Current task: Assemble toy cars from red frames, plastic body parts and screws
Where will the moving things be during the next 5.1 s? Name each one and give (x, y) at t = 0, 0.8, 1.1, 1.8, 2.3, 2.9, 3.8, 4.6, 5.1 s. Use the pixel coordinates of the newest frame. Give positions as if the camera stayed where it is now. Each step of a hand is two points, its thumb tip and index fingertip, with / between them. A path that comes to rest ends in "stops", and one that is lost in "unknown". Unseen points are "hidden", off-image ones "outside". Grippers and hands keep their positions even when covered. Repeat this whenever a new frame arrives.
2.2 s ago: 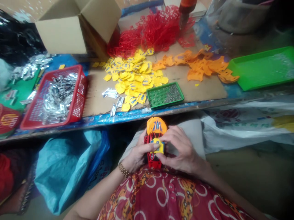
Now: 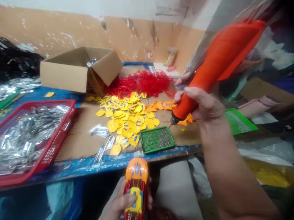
red toy car with orange hood and yellow roof: (136, 191) (142, 180) (142, 180) (142, 181) (143, 180) (143, 180) (144, 181) stops
orange electric screwdriver: (217, 66) (205, 92) (186, 96) (181, 99) (180, 99) (181, 98) (209, 140) (210, 133) (217, 147)
left hand: (135, 195)/(146, 180) (143, 176)/(146, 166) (142, 176)/(145, 167) (144, 175)/(144, 165) (144, 176)/(145, 165) (146, 173)/(145, 163) (148, 177)/(147, 166) (150, 177)/(145, 163) (149, 179)/(145, 165)
right hand: (182, 88)/(187, 84) (169, 109)/(174, 109) (159, 109)/(163, 107) (156, 111)/(163, 108) (155, 112)/(161, 109) (155, 110)/(163, 106) (177, 139)/(192, 126) (170, 139)/(179, 129) (171, 150)/(180, 141)

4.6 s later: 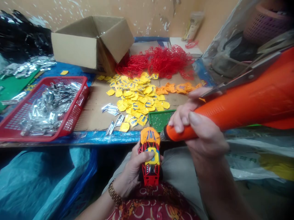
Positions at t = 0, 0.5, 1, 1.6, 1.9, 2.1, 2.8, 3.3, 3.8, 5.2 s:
red toy car with orange hood and yellow roof: (150, 156) (149, 156) (148, 153) (147, 152) (147, 153) (148, 152) (148, 153) (148, 152) (152, 158) (156, 163)
orange electric screwdriver: (239, 105) (244, 124) (249, 65) (223, 71) (219, 72) (220, 71) (213, 74) (222, 69) (220, 117) (227, 124)
left hand: (154, 152)/(150, 141) (154, 154)/(150, 143) (149, 149)/(151, 143) (148, 149)/(150, 142) (148, 150)/(150, 144) (148, 150)/(150, 142) (148, 149)/(150, 142) (149, 148)/(153, 142) (156, 152)/(153, 141) (164, 160)/(160, 145)
right hand: (184, 111)/(196, 102) (183, 124)/(195, 116) (193, 85)/(201, 75) (180, 86)/(187, 78) (178, 88)/(186, 79) (177, 89)/(186, 80) (176, 89)/(182, 87) (179, 87)/(189, 77) (193, 110)/(209, 88) (179, 126)/(190, 124)

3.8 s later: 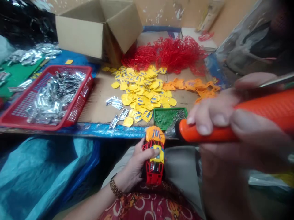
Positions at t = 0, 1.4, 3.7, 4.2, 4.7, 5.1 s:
red toy car with orange hood and yellow roof: (155, 155) (159, 159) (155, 153) (156, 152) (157, 154) (155, 151)
orange electric screwdriver: (253, 117) (259, 127) hidden hidden hidden hidden
left hand: (160, 149)/(157, 137) (168, 158)/(164, 142) (161, 155)/(155, 139) (162, 156)/(157, 139) (164, 158)/(159, 139) (161, 156)/(157, 138)
right hand: (213, 108)/(244, 80) (195, 125)/(206, 123) unknown

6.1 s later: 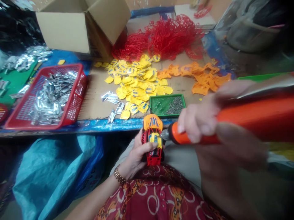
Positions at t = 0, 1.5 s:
red toy car with orange hood and yellow roof: (153, 139) (148, 133)
left hand: (159, 144)/(156, 130) (151, 130)/(144, 124)

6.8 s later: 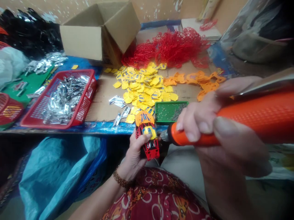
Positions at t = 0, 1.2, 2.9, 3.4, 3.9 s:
red toy car with orange hood and yellow roof: (148, 134) (149, 135) (150, 134) (147, 133) (145, 129)
orange electric screwdriver: (246, 119) hidden hidden (284, 83) (258, 43)
left hand: (152, 134)/(147, 129) (153, 135)/(148, 129) (155, 136)/(149, 127) (149, 133)/(151, 126) (144, 129)/(145, 122)
right hand: (205, 120)/(236, 95) (209, 110)/(252, 91) unknown

